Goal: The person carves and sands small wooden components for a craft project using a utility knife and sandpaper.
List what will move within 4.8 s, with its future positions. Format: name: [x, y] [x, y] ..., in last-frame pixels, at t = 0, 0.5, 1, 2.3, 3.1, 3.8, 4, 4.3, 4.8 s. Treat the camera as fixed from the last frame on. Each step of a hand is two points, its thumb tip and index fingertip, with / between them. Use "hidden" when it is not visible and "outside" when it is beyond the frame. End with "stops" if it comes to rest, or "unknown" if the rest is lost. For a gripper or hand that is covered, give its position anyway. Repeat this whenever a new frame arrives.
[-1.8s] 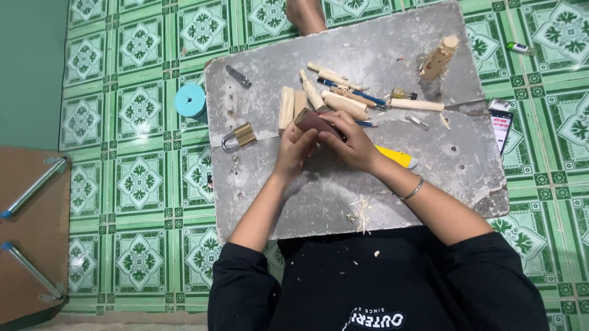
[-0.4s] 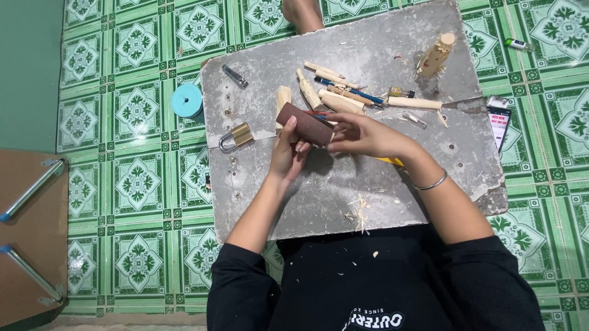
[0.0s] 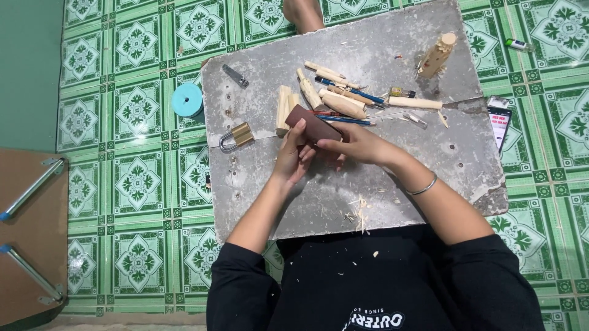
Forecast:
rolled brown sandpaper: [313, 127] [319, 125] [326, 107] [332, 100] [342, 91] [333, 104] [317, 118] [316, 116] [324, 109]
short wooden dowel: [294, 103] [296, 106] [302, 128] [303, 121] [294, 115] [301, 124] [297, 130] [296, 129] [298, 124]
left hand: [303, 121]/[306, 128] [308, 126]/[305, 140] [295, 125]/[307, 112] [291, 121]/[302, 102] [305, 136]/[306, 103] [284, 119]/[302, 100] stops
right hand: [323, 144]/[320, 140] [327, 138]/[322, 132] [330, 122]/[332, 98] [332, 120]/[342, 95] [341, 109]/[348, 91] [329, 121]/[343, 94] [316, 136]/[326, 109] [319, 133]/[326, 106] [328, 129]/[336, 100]

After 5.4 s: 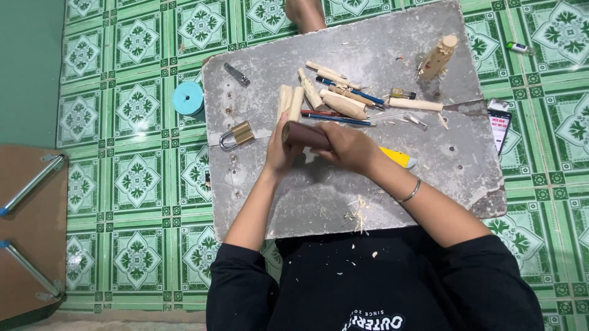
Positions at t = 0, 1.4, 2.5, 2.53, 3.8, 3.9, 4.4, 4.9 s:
rolled brown sandpaper: [307, 136] [300, 142] [362, 82] [369, 77] [325, 104] [316, 118] [315, 121] [358, 84]
short wooden dowel: [295, 110] [289, 110] [295, 111] [295, 111] [300, 122] [299, 119] [298, 119] [308, 119]
left hand: [282, 115]/[305, 121] [278, 111]/[290, 110] [292, 117]/[298, 104] [292, 117]/[298, 104] [291, 119]/[301, 100] [290, 117]/[300, 99] [291, 119]/[298, 98] [296, 123]/[302, 103]
right hand: [313, 152]/[316, 124] [308, 158]/[308, 131] [353, 98]/[354, 88] [359, 94]/[359, 86] [329, 123]/[336, 93] [321, 139]/[324, 109] [318, 143]/[324, 114] [353, 103]/[364, 80]

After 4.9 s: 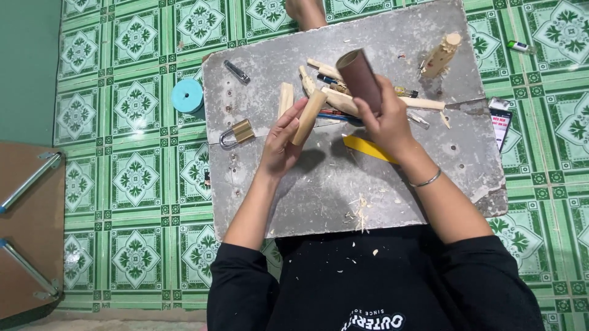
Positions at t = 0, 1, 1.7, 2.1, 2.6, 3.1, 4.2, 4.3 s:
rolled brown sandpaper: [360, 81] [341, 97] [334, 97] [318, 114] [328, 104] [320, 120] [318, 107] [307, 124]
short wooden dowel: [309, 117] [306, 119] [305, 118] [297, 123] [301, 120] [300, 114] [304, 125] [310, 105]
left hand: [297, 121]/[302, 100] [292, 113]/[312, 105] [297, 119]/[303, 99] [291, 118]/[292, 94] [294, 121]/[293, 94] [291, 118]/[290, 94] [298, 123]/[296, 99] [295, 121]/[295, 97]
right hand: [354, 100]/[366, 77] [337, 117]/[348, 90] [337, 119]/[349, 91] [325, 133]/[331, 104] [333, 127]/[340, 98] [324, 137]/[330, 109] [322, 130]/[333, 102] [311, 141]/[319, 114]

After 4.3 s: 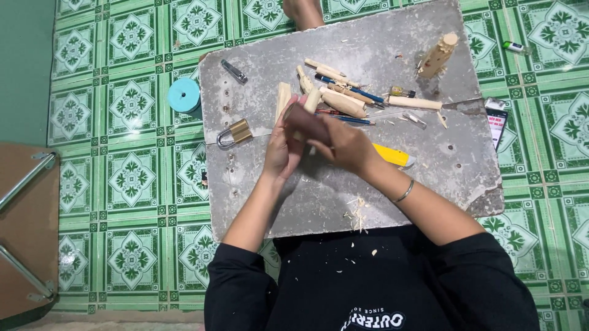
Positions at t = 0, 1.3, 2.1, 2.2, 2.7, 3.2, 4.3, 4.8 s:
rolled brown sandpaper: [307, 124] [345, 92] [306, 133] [320, 113] [342, 88] [369, 75] [376, 77] [376, 77]
short wooden dowel: [310, 106] [308, 118] [312, 115] [310, 133] [315, 128] [319, 132] [308, 121] [306, 123]
yellow utility knife: [388, 154] [388, 154] [388, 154] [388, 154] [388, 154] [388, 154] [376, 152] [371, 136]
left hand: [296, 121]/[295, 97] [306, 124]/[310, 104] [303, 123]/[317, 128] [302, 121]/[320, 119] [303, 120]/[319, 111] [316, 126]/[322, 108] [309, 122]/[310, 104] [309, 123]/[310, 105]
right hand: [311, 141]/[319, 114] [345, 112]/[354, 91] [311, 150]/[320, 124] [321, 133]/[333, 105] [339, 109]/[356, 86] [375, 91]/[385, 55] [356, 160]/[367, 143] [358, 133]/[354, 136]

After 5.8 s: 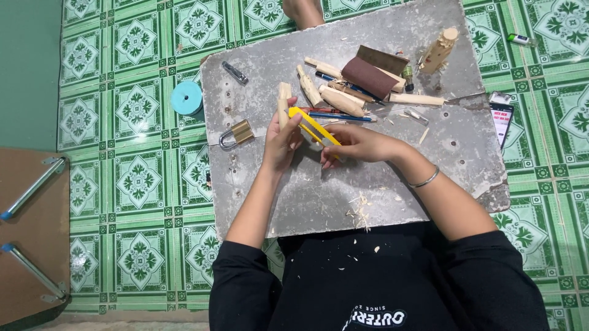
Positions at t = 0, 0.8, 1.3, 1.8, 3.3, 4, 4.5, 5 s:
short wooden dowel: [283, 116] [282, 115] [288, 124] [294, 122] stops
yellow utility knife: [316, 130] [313, 118] [316, 133] [317, 140] stops
carved wooden block with round top: [439, 51] [439, 51] [439, 51] [437, 49] [445, 64] [440, 57] [438, 60] [435, 60]
left hand: [299, 114]/[294, 99] [294, 117]/[292, 101] [304, 123]/[302, 104] [309, 126]/[312, 107] stops
right hand: [329, 148]/[312, 136] [328, 139]/[317, 136] [339, 141]/[329, 135] [428, 47]/[444, 35] [468, 42]/[437, 33] [459, 41]/[440, 27] [451, 49]/[438, 30] [447, 53]/[437, 33]

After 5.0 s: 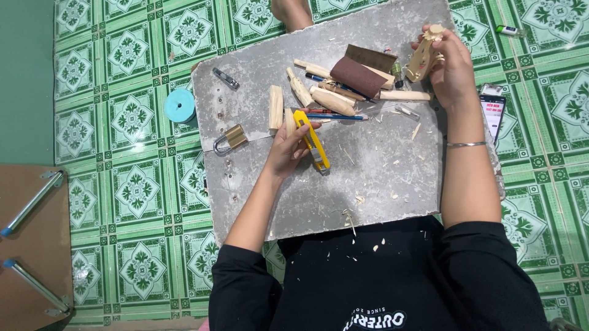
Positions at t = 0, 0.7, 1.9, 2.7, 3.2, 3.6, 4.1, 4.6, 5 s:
yellow utility knife: [312, 141] [313, 141] [312, 142] [311, 141] [310, 137] [323, 121] [319, 128] stops
left hand: [304, 128]/[307, 110] [306, 128]/[308, 110] [304, 128]/[308, 111] [305, 129]/[307, 110] [310, 124]/[305, 108] [311, 128]/[297, 100] [316, 130]/[306, 105] [313, 131]/[304, 103] [312, 132]/[305, 107]
right hand: [436, 47]/[425, 28] [436, 50]/[424, 31] [435, 54]/[421, 39] [452, 53]/[462, 33] [310, 148]/[314, 142] [318, 131]/[313, 109] [317, 134]/[312, 116] [318, 134]/[310, 117] [319, 134]/[307, 117]

